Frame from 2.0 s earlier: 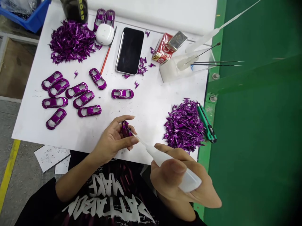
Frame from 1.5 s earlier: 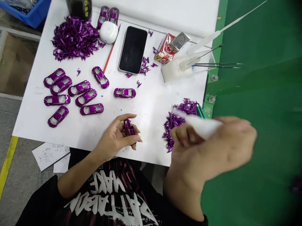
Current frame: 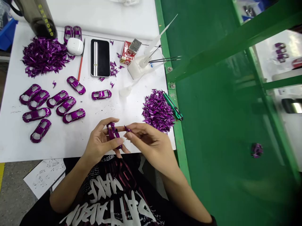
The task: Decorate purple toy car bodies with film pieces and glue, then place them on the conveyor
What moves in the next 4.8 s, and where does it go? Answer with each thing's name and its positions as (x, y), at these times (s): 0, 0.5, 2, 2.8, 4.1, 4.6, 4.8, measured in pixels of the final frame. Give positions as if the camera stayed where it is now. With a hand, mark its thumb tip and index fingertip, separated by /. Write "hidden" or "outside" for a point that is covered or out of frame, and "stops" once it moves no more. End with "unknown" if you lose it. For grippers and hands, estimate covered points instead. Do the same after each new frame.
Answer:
purple toy car body: (114, 134) (112, 130) (105, 167) (102, 159) (104, 124) stops
small purple film piece: (127, 129) (121, 124) (104, 164) hidden hidden hidden hidden
left hand: (124, 139)/(118, 121) (108, 121)/(113, 115) (115, 179)/(112, 169) (115, 176)/(111, 170) (116, 130)/(107, 113) stops
right hand: (130, 131)/(128, 128) (128, 126)/(120, 124) (104, 166)/(101, 161) (100, 160)/(99, 159) unknown

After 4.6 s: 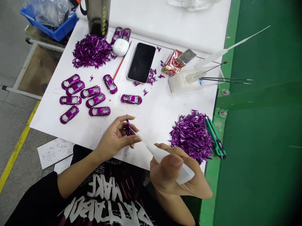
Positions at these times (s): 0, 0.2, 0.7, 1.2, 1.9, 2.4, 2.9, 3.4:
purple toy car body: (128, 129) (128, 128) (126, 129) (126, 132) (127, 133) (132, 133) (133, 133) (132, 144)
small purple film piece: hidden hidden hidden (89, 79) (139, 131) (134, 129) (136, 130) hidden
left hand: (141, 138)/(134, 118) (141, 137)/(134, 118) (135, 135)/(134, 120) (137, 143)/(135, 128) (135, 139)/(134, 123) (142, 142)/(138, 125) (138, 141)/(141, 122) (139, 152)/(141, 120)

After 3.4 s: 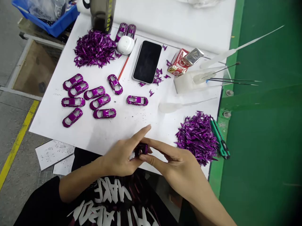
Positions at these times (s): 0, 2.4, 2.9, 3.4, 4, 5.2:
purple toy car body: (142, 149) (144, 146) (141, 146) (140, 145) (144, 160) (131, 139)
thin metal needle tool: (223, 69) (168, 145) (193, 112) (222, 73) stops
left hand: (148, 158)/(150, 123) (139, 146)/(144, 140) (144, 146)/(145, 139) (145, 147)/(144, 137) (152, 169)/(152, 128) (128, 132)/(142, 130)
right hand: (142, 149)/(138, 137) (174, 145)/(178, 143) unknown

